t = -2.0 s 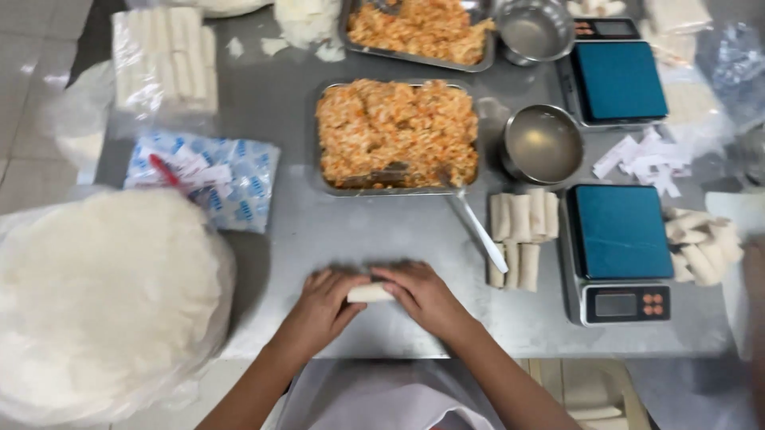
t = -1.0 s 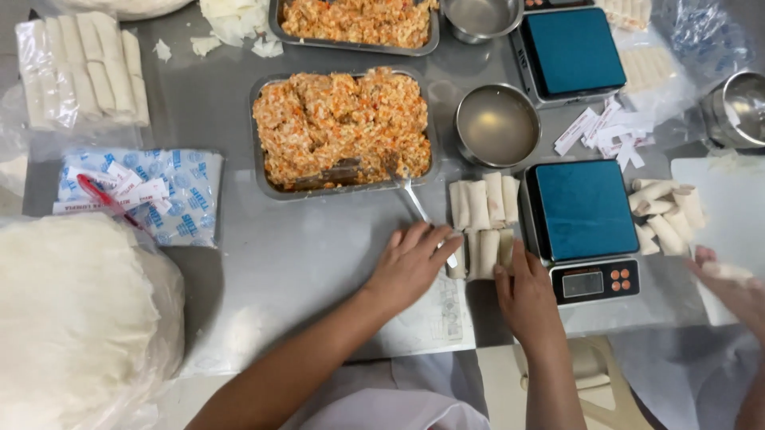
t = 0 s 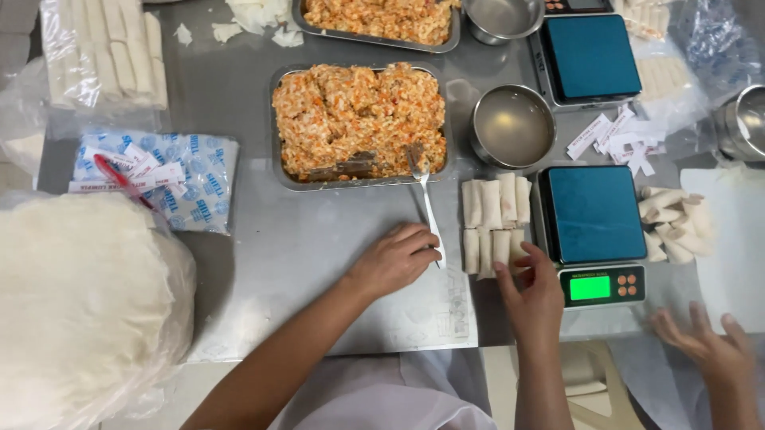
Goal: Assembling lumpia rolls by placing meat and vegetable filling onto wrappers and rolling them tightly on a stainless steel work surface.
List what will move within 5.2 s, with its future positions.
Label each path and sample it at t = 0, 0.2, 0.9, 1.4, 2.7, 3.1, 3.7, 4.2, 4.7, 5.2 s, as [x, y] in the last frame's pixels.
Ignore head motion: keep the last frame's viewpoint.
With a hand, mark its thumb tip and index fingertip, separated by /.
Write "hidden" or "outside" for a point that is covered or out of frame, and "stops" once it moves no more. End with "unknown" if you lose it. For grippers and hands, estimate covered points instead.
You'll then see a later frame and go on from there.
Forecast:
rolled lumpia: [518, 248] [519, 247] [520, 265] [519, 250] [518, 244] stops
left hand: [435, 253]/[437, 258] [466, 274]/[472, 270] [488, 289]/[505, 266] [458, 269]/[460, 260] [362, 201]/[327, 160] [288, 174]/[269, 153] [390, 240]/[381, 207] [487, 209]/[473, 177] [457, 278]/[468, 234] [477, 293]/[485, 249]
right hand: [497, 265]/[523, 247] [496, 266]/[519, 248] [516, 276]/[530, 266] [518, 276]/[525, 252] [533, 182]/[561, 140] [544, 211]/[572, 171] [490, 300]/[537, 247] [515, 210]/[531, 177] [528, 267]/[545, 236] [525, 272]/[534, 250]

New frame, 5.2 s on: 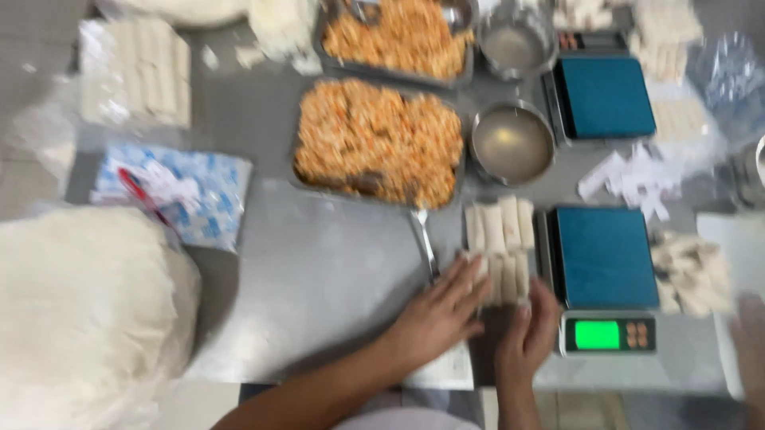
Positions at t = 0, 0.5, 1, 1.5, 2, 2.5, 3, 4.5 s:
thin white lumpia wrapper: hidden hidden [17, 297] [336, 297] [348, 301] [363, 309] [348, 284] [354, 305]
white lumpia wrapper sheets: hidden hidden [47, 278] [334, 303] [343, 318] [318, 317] hidden [47, 325]
left hand: [477, 318]/[486, 274] [63, 378]/[68, 367] [15, 326]/[15, 345] [355, 339]/[353, 347] [346, 301]/[347, 288] [296, 283]/[296, 279] unknown
right hand: [527, 301]/[537, 278] [385, 329]/[370, 321] [389, 327]/[375, 321] [384, 335]/[385, 323] [379, 308]/[388, 307] [383, 286]/[382, 273] [403, 304]/[395, 282] [390, 325]/[394, 295]

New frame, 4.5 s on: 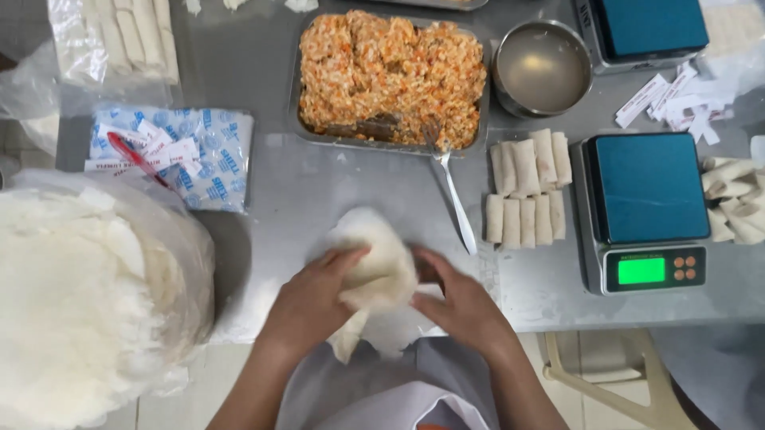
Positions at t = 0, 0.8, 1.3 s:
left hand: [345, 304]/[367, 256] [319, 276]/[330, 252] [321, 280]/[325, 263]
right hand: [412, 294]/[414, 263] [444, 257]/[430, 247] [401, 264]/[426, 234]

